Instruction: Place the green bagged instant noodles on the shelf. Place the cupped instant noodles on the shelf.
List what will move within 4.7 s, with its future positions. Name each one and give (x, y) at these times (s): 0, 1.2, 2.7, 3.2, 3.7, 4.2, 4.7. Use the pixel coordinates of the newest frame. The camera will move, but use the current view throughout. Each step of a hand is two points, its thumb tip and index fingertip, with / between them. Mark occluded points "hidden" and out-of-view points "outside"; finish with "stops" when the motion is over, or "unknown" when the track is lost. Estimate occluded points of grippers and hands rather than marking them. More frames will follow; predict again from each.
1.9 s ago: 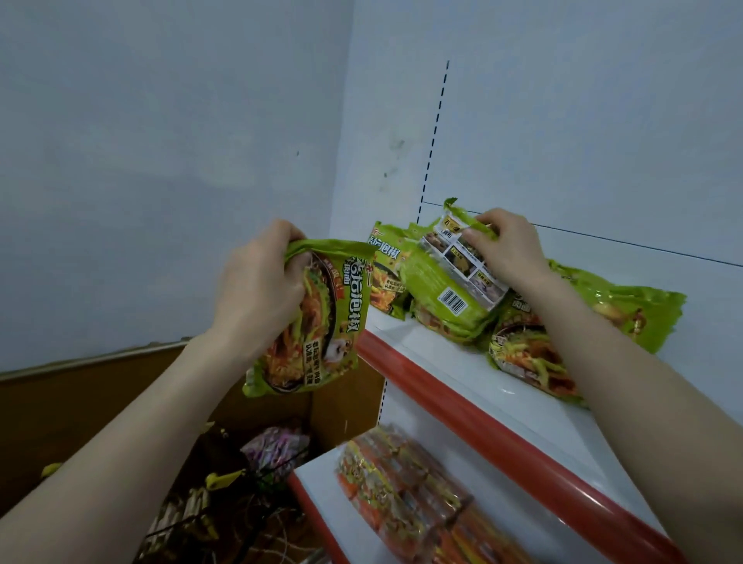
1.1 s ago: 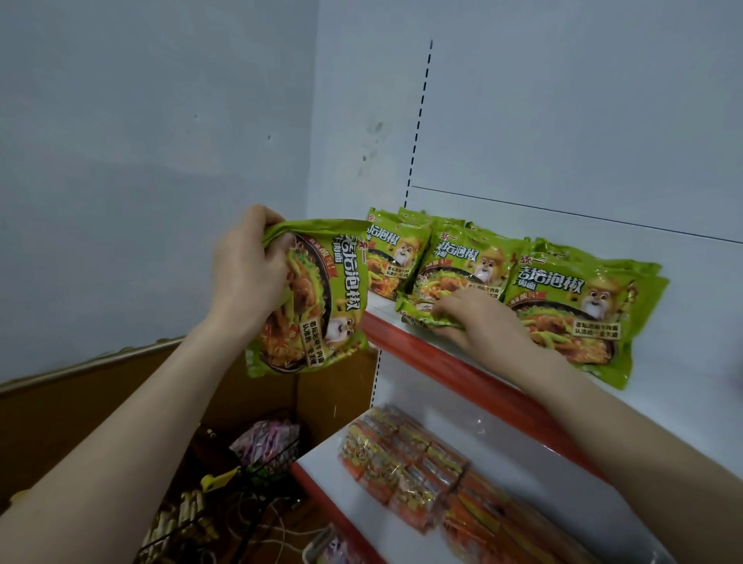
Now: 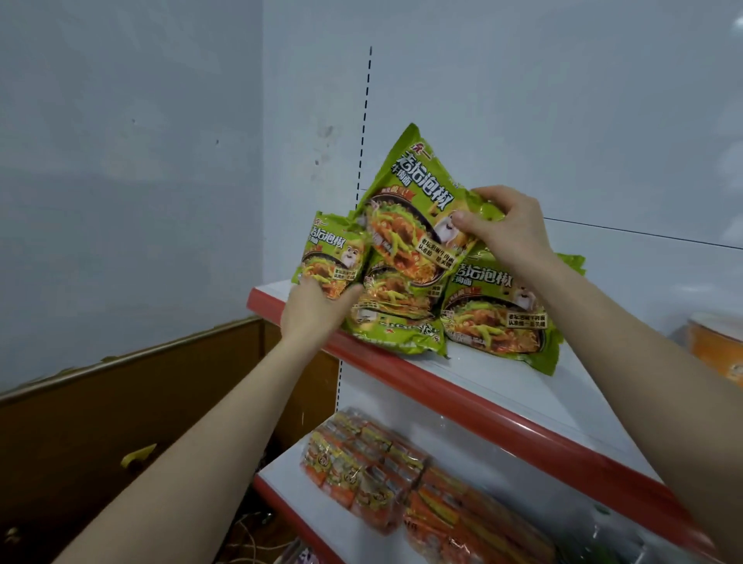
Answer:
green instant noodle bag: (416, 212) (400, 276) (390, 277) stops
green instant noodle bag: (395, 330) (320, 297) (498, 312) stops
left hand: (361, 278)/(329, 302) (282, 245)/(292, 255) (465, 372)/(428, 367) (479, 374)/(428, 343) (338, 472)/(317, 453) outside outside
right hand: (451, 211)/(466, 192) (409, 226)/(414, 216) (524, 322)/(555, 340) (548, 303)/(572, 313) (323, 342)/(327, 334) outside/(180, 541) outside

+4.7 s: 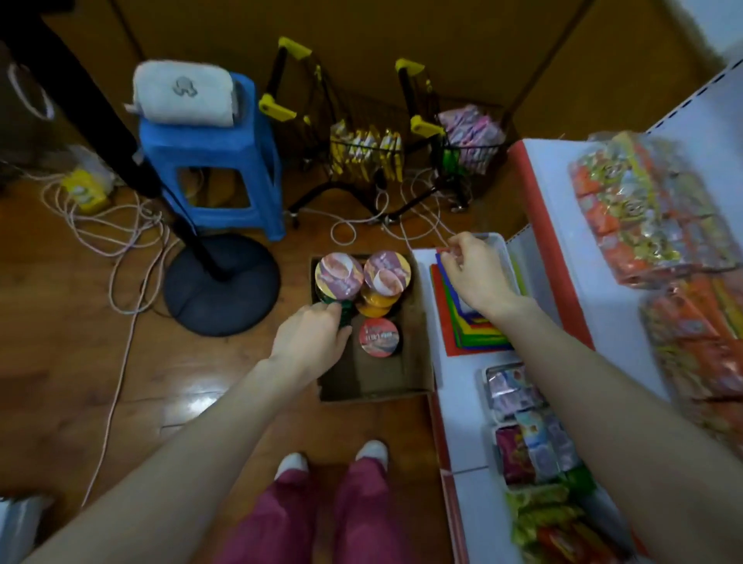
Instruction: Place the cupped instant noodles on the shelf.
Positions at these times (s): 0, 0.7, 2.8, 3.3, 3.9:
red instant noodle cup: (377, 337) (377, 337) (467, 362) hidden hidden
purple instant noodle cup: (387, 276) (387, 276) (707, 125) hidden hidden
left hand: (351, 317)/(335, 313) (367, 341)/(358, 337) (411, 287)/(380, 290) unknown
right hand: (443, 250)/(450, 239) (410, 284)/(415, 281) outside/(738, 241) unknown

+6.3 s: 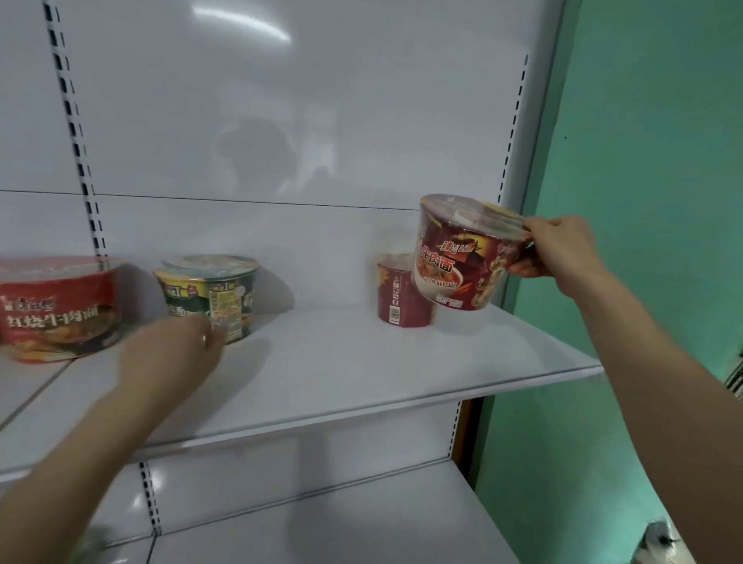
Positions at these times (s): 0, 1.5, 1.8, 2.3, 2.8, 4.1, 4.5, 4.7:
purple instant noodle cup: (467, 252) (471, 287) (465, 291) stops
left hand: (215, 320)/(193, 341) (364, 362)/(341, 355) (363, 359)/(340, 355) (167, 430)/(139, 424) unknown
right hand: (526, 223)/(512, 241) (492, 262)/(493, 274) (493, 281)/(490, 299) (164, 315)/(167, 310) unknown

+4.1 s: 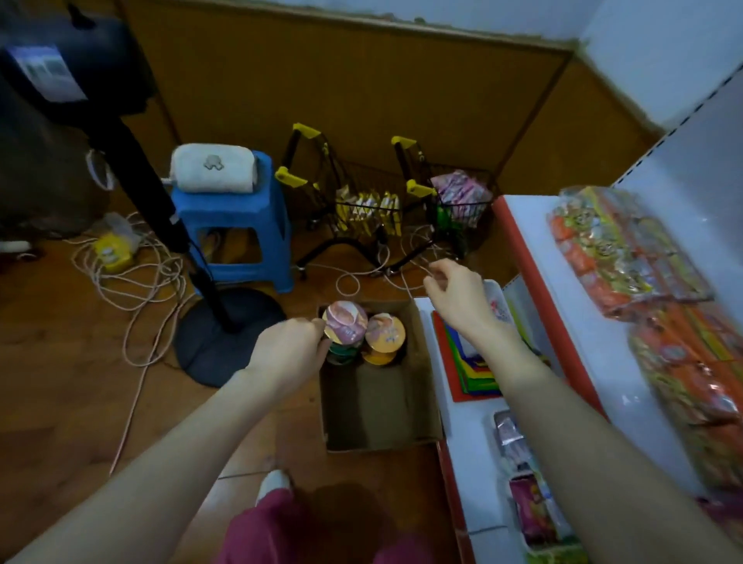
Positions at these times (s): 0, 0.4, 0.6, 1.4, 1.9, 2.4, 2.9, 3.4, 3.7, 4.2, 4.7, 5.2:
purple instant noodle cup: (345, 323) (345, 323) (345, 323) (350, 312) (365, 288) (436, 164) hidden hidden hidden hidden hidden hidden
green instant noodle cup: (342, 349) (342, 349) (342, 349) (342, 340) (364, 346) (415, 297) (631, 466) hidden hidden hidden hidden hidden
left hand: (330, 330)/(320, 328) (326, 313)/(316, 309) (335, 310)/(317, 304) (333, 289)/(326, 291) (341, 254)/(334, 262) (397, 69)/(379, 105) unknown
right hand: (426, 275)/(430, 262) (385, 337)/(389, 331) (369, 350)/(372, 345) (353, 344)/(354, 345) (390, 345)/(387, 353) (470, 295)/(465, 311) outside unknown

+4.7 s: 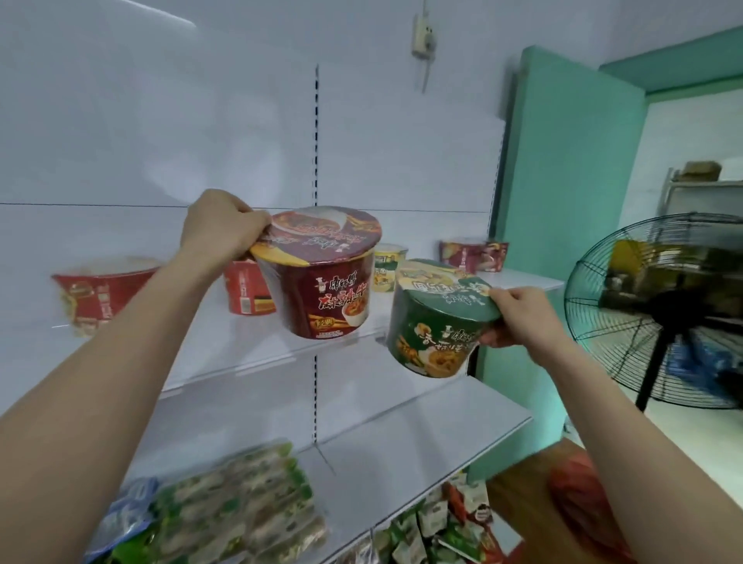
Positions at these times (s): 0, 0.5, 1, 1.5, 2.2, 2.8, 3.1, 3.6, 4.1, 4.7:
purple instant noodle cup: (319, 272) (403, 223) (417, 202) (435, 204) (482, 218) (476, 224) (485, 223) (485, 223) hidden hidden
green instant noodle cup: (439, 320) (472, 270) (438, 263) (437, 257) (443, 245) (443, 245) (443, 245) (443, 245) hidden hidden
left hand: (265, 215)/(257, 235) (369, 191)/(374, 200) (390, 175)/(395, 181) (414, 179)/(418, 185) (464, 198)/(468, 203) (459, 203)/(462, 210) (474, 211)/(466, 222) (463, 269)/(443, 277) (369, 538)/outside unknown
right hand: (491, 294)/(482, 312) (497, 252)/(490, 259) (453, 248)/(447, 251) (445, 240)/(436, 250) (497, 278)/(495, 284) (500, 277)/(498, 286) (496, 279)/(492, 284) (445, 265)/(441, 271) (304, 414)/(284, 427) unknown

